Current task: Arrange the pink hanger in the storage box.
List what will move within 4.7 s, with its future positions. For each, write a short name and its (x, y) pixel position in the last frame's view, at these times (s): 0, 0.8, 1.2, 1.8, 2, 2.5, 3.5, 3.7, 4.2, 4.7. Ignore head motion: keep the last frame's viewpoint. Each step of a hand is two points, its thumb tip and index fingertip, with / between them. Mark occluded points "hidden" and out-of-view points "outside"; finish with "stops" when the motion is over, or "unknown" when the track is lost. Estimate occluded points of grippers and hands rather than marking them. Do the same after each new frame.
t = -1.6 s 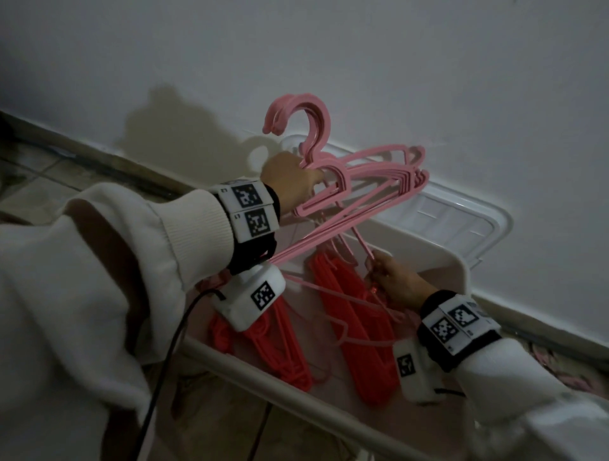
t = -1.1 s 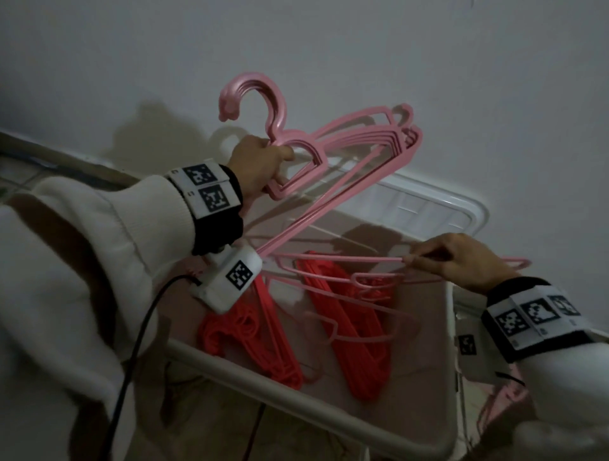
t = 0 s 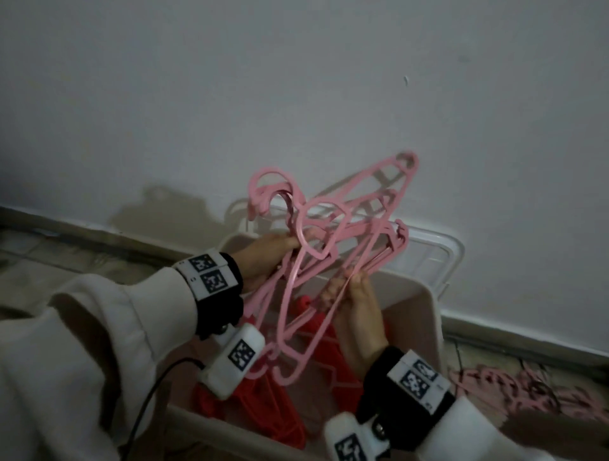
stack of pink hangers: (319, 247) (298, 262) (293, 271) (291, 271) (291, 260) (269, 255) (293, 282) (303, 293) (321, 294) (304, 335)
pink hanger: (328, 252) (302, 248) (295, 255) (295, 249) (293, 239) (272, 237) hidden hidden hidden hidden
pink hanger: (335, 364) (335, 364) (334, 356) (329, 340) (351, 333) (370, 326) (300, 303) (307, 321) hidden hidden
left hand: (312, 241)/(316, 255) (301, 261)/(295, 262) (301, 262)/(287, 265) (305, 255)/(283, 258) (300, 242)/(277, 251) (284, 234)/(259, 246) (300, 285)/(291, 278) (308, 296)/(295, 280) (316, 287)/(311, 276) (251, 310)/(242, 322)
right hand: (349, 270)/(339, 278) (326, 316)/(325, 324) (336, 348)/(328, 328) (344, 312)/(341, 307) (357, 298)/(382, 318) (407, 333)/(426, 320) (330, 283)/(347, 277) (324, 308)/(328, 244) (337, 310)/(339, 299) (308, 375)/(319, 354)

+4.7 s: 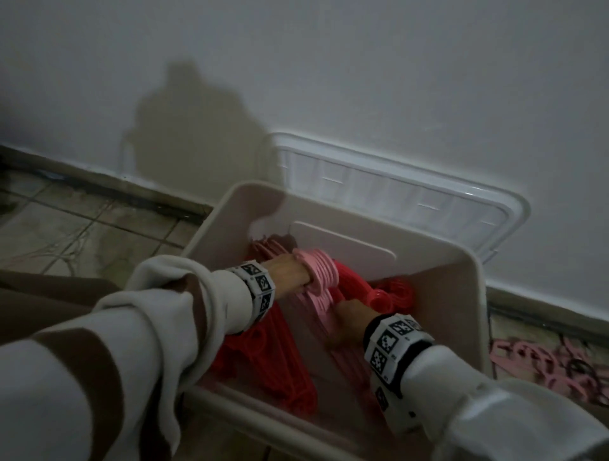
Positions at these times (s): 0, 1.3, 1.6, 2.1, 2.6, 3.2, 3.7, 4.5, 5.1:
stack of pink hangers: (319, 299) (291, 338) stops
bunch of pink and black hangers: (552, 369) (552, 369) (552, 369) (552, 369) (552, 369) (591, 417) (598, 430) outside outside
left hand: (261, 269)/(252, 281) (311, 253)/(322, 241) (433, 292)/(443, 279) (602, 405)/(595, 393) (553, 422)/(539, 401) (537, 390)/(507, 352) (554, 421)/(540, 415) outside/(570, 421) outside
right hand: (322, 342)/(335, 319) (355, 315)/(356, 282) (446, 319)/(451, 280) outside outside outside (598, 431)/outside outside outside

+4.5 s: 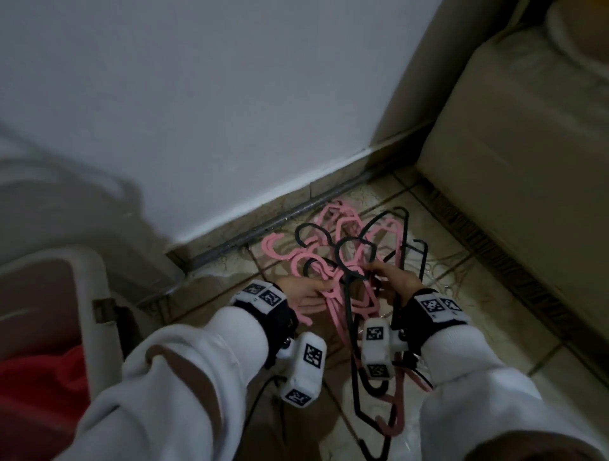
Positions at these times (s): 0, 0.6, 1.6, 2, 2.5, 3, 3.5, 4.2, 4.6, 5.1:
bunch of pink and black hangers: (347, 280) (399, 277) hidden outside outside outside outside hidden hidden hidden
black hanger: (366, 276) (427, 244) hidden outside outside outside outside outside outside outside
black hanger: (381, 304) (445, 311) hidden hidden hidden hidden hidden hidden hidden hidden
left hand: (338, 284)/(327, 289) (350, 263)/(343, 264) unknown
right hand: (362, 266)/(369, 272) (413, 221)/(417, 223) unknown

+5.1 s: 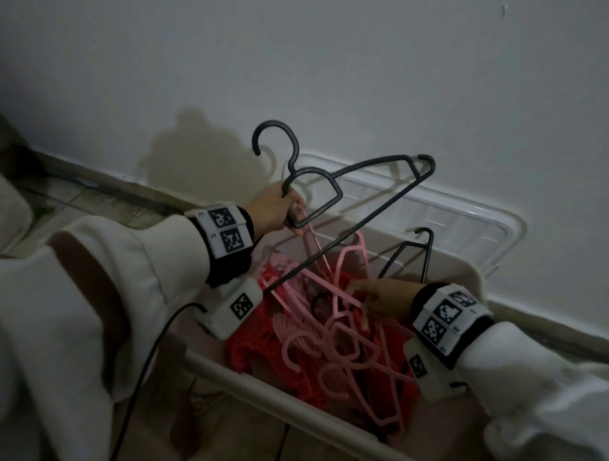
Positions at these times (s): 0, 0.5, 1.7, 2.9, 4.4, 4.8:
black hanger: (325, 204) (322, 173) (363, 190) (328, 211) (341, 205) (364, 233)
pink hanger: (354, 328) (375, 323) (369, 214) (315, 217) (342, 211) (371, 240)
pink hanger: (352, 337) (352, 337) (352, 337) (350, 322) (399, 276) (366, 242)
left hand: (295, 186)/(300, 202) (289, 152)/(298, 169) (338, 209)/(349, 223) (309, 199)/(315, 211) (317, 190)/(318, 209) (360, 223)/(372, 234)
right hand: (369, 301)/(347, 300) (381, 293)/(366, 299) (390, 229)/(387, 226) (333, 302)/(325, 308) (403, 231)/(381, 222) (374, 216)/(363, 201)

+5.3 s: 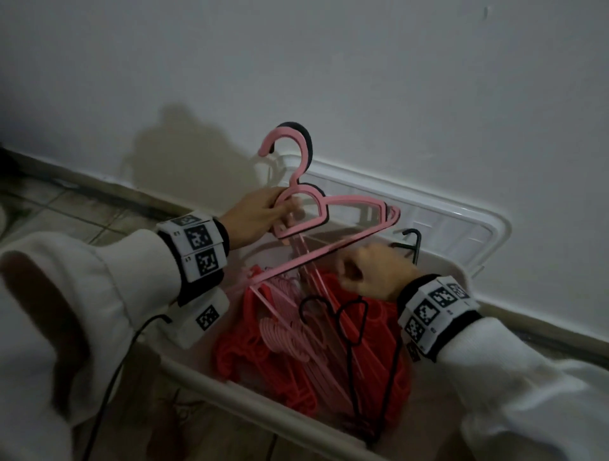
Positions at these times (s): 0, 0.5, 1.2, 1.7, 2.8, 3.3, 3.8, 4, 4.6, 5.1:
black hanger: (312, 214) (308, 226) (321, 212) (336, 234) (291, 217) (286, 219) (291, 192) (285, 186) (291, 220) (295, 210)
black hanger: (364, 325) (365, 321) (390, 303) (369, 269) (291, 221) (281, 221) (284, 198) (280, 191) (291, 226) (296, 216)
pink hanger: (306, 219) (300, 229) (314, 216) (330, 240) hidden hidden hidden hidden hidden hidden
pink hanger: (306, 221) (294, 230) (313, 220) (336, 246) hidden hidden hidden hidden hidden hidden
pink hanger: (328, 314) (328, 314) (328, 314) (328, 314) (328, 314) (283, 309) (301, 313) (331, 332) (386, 275) (401, 317)
left hand: (299, 196)/(300, 207) (296, 208)/(296, 221) (309, 193)/(307, 209) (330, 212)/(328, 233) (288, 204)/(279, 217) (281, 202)/(276, 215) (280, 170)/(272, 190) (274, 159)/(269, 179) (286, 200)/(273, 225) (290, 188)/(276, 215)
right hand: (340, 278)/(340, 272) (353, 299)/(342, 288) (381, 270)/(373, 269) (377, 239)/(366, 226) (320, 286)/(322, 284) (285, 310)/(279, 290) (291, 283)/(291, 292) (307, 288)/(308, 303) (391, 200)/(389, 248) (345, 307)/(375, 322)

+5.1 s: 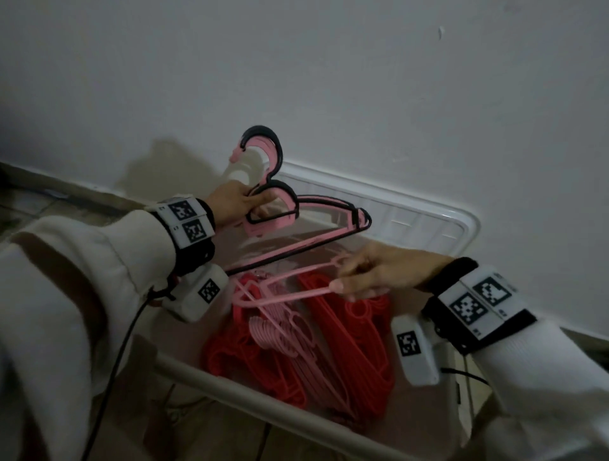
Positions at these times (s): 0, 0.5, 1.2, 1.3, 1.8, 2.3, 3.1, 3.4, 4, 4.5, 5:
black hanger: (281, 211) (262, 195) (314, 215) (311, 213) (301, 236) (300, 247) (262, 217) (260, 214) (262, 202) (265, 195) (279, 212)
black hanger: (281, 214) (262, 198) (314, 220) (311, 218) (301, 238) (300, 250) (262, 219) (260, 215) (262, 204) (265, 197) (279, 214)
pink hanger: (357, 276) (390, 265) (319, 229) (308, 223) (300, 240) (298, 252) (257, 221) (256, 218) (256, 207) (259, 200) (275, 217)
pink hanger: (304, 333) (304, 333) (304, 333) (304, 333) (304, 333) (304, 333) (304, 333) (283, 320) (311, 316) (319, 285) (319, 281)
left hand: (276, 190)/(263, 215) (260, 168)/(239, 197) (307, 221)/(295, 226) (297, 218)/(292, 223) (305, 218)/(297, 217) (289, 218)/(288, 212) (243, 195)/(242, 192) (235, 186)/(243, 183) (234, 178)/(243, 176) (237, 176)/(246, 174) (267, 192)/(271, 203)
right hand: (325, 293)/(352, 306) (350, 332)/(357, 341) (271, 289)/(273, 287) (268, 280)/(268, 274) (305, 224)/(311, 207) (313, 231)/(300, 210) (270, 317)/(269, 271) (251, 309)/(253, 275) (295, 252)/(294, 271) (376, 194)/(349, 223) (417, 187)/(399, 205)

